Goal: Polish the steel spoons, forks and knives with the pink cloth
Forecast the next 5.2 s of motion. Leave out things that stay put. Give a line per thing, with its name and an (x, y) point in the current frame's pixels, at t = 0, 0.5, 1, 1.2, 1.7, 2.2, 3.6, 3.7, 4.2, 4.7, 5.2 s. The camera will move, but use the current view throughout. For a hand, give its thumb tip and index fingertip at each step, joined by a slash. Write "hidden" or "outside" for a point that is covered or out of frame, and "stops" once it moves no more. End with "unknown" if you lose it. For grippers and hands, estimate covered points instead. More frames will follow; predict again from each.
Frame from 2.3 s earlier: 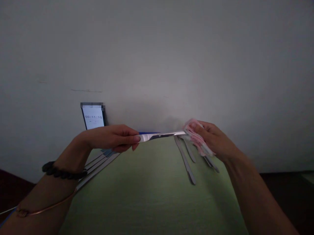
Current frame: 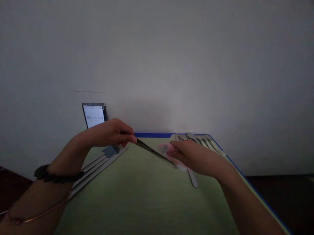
pink and white cloth: (171, 155) (166, 162) (173, 141) (176, 129) (191, 124) (172, 133) (178, 128) (180, 127) (180, 128) (158, 142) (166, 143)
steel table knife: (153, 152) (155, 148) (180, 142) (180, 128) (169, 153) (165, 151) (167, 153) (167, 154) (166, 155) (161, 146) (164, 152)
left hand: (138, 141)/(128, 147) (136, 133)/(128, 138) (150, 130)/(144, 136) (167, 152)/(163, 156) (158, 162)/(155, 183) (158, 161)/(153, 180) (158, 164)/(153, 181) (158, 165)/(153, 183) (158, 160)/(149, 179) (154, 157)/(142, 173) (158, 160)/(147, 177)
right hand: (169, 151)/(174, 159) (158, 155)/(165, 164) (169, 129)/(174, 143) (183, 116)/(174, 125) (201, 109)/(190, 117) (180, 119)/(171, 127) (186, 117)/(172, 122) (189, 117)/(174, 122) (191, 117)/(174, 124) (168, 129)/(158, 142) (176, 129)/(161, 141)

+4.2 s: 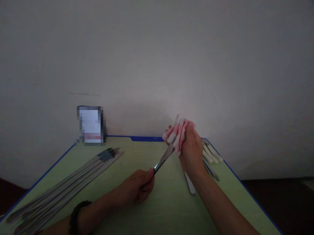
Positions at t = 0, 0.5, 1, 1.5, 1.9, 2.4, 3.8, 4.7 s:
pink and white cloth: (177, 133) (154, 148) (163, 148) (183, 132) (161, 143) (158, 150) (159, 148) (155, 146)
steel table knife: (162, 161) (157, 151) (161, 158) (165, 161) (158, 159) (160, 152) (159, 154) (156, 153)
left hand: (154, 167)/(144, 187) (150, 163)/(137, 181) (154, 166)/(143, 185) (156, 168)/(149, 190) (155, 167)/(149, 189) (154, 163)/(148, 183) (153, 167)/(156, 171) (150, 165)/(151, 170)
right hand: (188, 122)/(171, 128) (165, 134)/(155, 147) (173, 134)/(158, 146) (192, 120)/(178, 128) (170, 132)/(160, 146) (163, 134)/(159, 139) (163, 135)/(155, 140) (162, 135)/(154, 145)

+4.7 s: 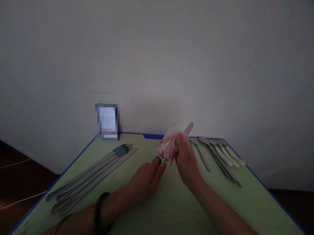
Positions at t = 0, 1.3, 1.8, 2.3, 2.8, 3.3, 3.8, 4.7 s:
pink and white cloth: (170, 146) (192, 138) (192, 139) (188, 141) (174, 144) (166, 162) (161, 170) (146, 171)
steel table knife: (170, 152) (173, 160) (173, 161) (173, 162) (176, 148) (174, 147) (153, 145) (134, 142)
left hand: (164, 164)/(164, 169) (166, 168)/(156, 188) (167, 168)/(155, 190) (167, 167)/(156, 186) (165, 167)/(163, 180) (154, 153)/(157, 153) (149, 148)/(153, 146) (135, 129)/(133, 132)
right hand: (177, 134)/(168, 144) (200, 122)/(186, 128) (198, 122)/(187, 129) (195, 121)/(181, 133) (179, 133)/(170, 143) (168, 150)/(163, 156) (158, 164)/(153, 163) (158, 172)/(160, 156)

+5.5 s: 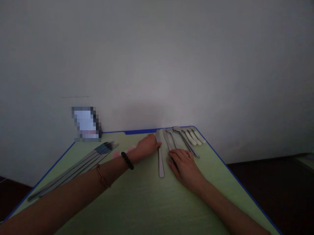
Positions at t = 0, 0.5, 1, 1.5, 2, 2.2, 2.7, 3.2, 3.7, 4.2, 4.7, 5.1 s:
pink and white cloth: (123, 153) (123, 153) (123, 153) (125, 155) (104, 166) (111, 165) (111, 165) (112, 164) (114, 161) (124, 154) (138, 139) (136, 126)
steel table knife: (160, 154) (165, 152) (168, 150) (155, 147) stops
steel table knife: (89, 169) (89, 169) (89, 169) (89, 169) (89, 169) (86, 167) (93, 170) (92, 172) (92, 173) (94, 180) (127, 161) (124, 152)
steel table knife: (75, 172) (75, 172) (75, 172) (75, 172) (75, 172) (75, 172) (78, 169) (73, 169) (68, 168) stops
left hand: (160, 142)/(157, 141) (165, 154)/(161, 139) (167, 151)/(163, 137) (123, 152)/(126, 149) (99, 164)/(100, 151) (97, 163)/(100, 150) (100, 164)/(98, 150) (101, 166)/(107, 155) (100, 167)/(100, 156) (75, 187)/(88, 187) (124, 163)/(127, 168) (124, 151)/(126, 153)
right hand: (170, 161)/(167, 155) (176, 161)/(168, 154) (176, 160)/(168, 153) (156, 165)/(150, 151) (116, 174)/(109, 162) (122, 170)/(116, 160) (123, 171)/(117, 160) (124, 171)/(116, 160) (126, 170)/(118, 159) (132, 157)/(133, 147) (142, 134)/(143, 138) (142, 123)/(145, 130)

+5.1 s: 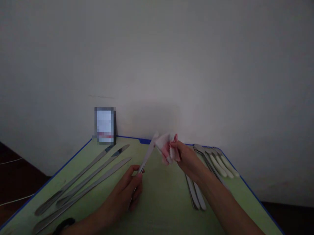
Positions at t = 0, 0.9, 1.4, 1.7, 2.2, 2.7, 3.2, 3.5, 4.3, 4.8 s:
pink and white cloth: (167, 148) (157, 149) (148, 154) (166, 143) (146, 166) (151, 170) (150, 171) (172, 149) (144, 167) (149, 163)
steel table knife: (140, 171) (144, 161) (147, 167) (163, 162) (159, 158) (159, 167) (158, 167) (161, 171) (151, 160) (154, 160)
left hand: (141, 171)/(142, 171) (141, 172)/(146, 171) (146, 176)/(150, 183) (150, 194)/(156, 197) (147, 180)/(146, 195) (149, 194)/(143, 214) (148, 186)/(145, 200) (150, 187)/(145, 204) (146, 180)/(144, 195) (145, 178)/(144, 190)
right hand: (169, 141)/(172, 151) (168, 141)/(161, 142) (154, 152)/(152, 153) (169, 141)/(168, 145) (146, 164)/(146, 164) (157, 160)/(152, 167) (151, 165)/(148, 171) (173, 144)/(168, 153) (149, 162)/(147, 170) (157, 157)/(153, 155)

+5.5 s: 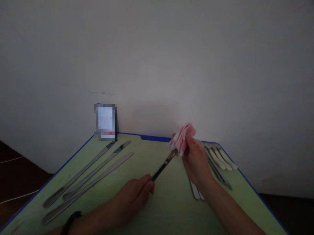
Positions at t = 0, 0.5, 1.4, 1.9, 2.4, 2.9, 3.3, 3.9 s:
pink and white cloth: (182, 138) (175, 143) (181, 147) (192, 146) (172, 153) (197, 146) (209, 141) (176, 153)
steel table knife: (166, 163) (163, 164) (167, 165) (168, 169) (165, 167) (170, 165) (177, 170) (179, 155)
left hand: (152, 181)/(150, 193) (153, 179)/(151, 192) (153, 176)/(150, 194) (152, 181)/(150, 198) (154, 177)/(153, 194) (150, 173)/(155, 191) (157, 191)/(165, 193) (159, 199)/(163, 205)
right hand: (185, 132)/(178, 140) (180, 135)/(172, 141) (192, 130)/(176, 137) (208, 128)/(191, 138) (185, 140)/(170, 147) (211, 124)/(199, 139) (225, 119)/(209, 131) (184, 137)/(172, 145)

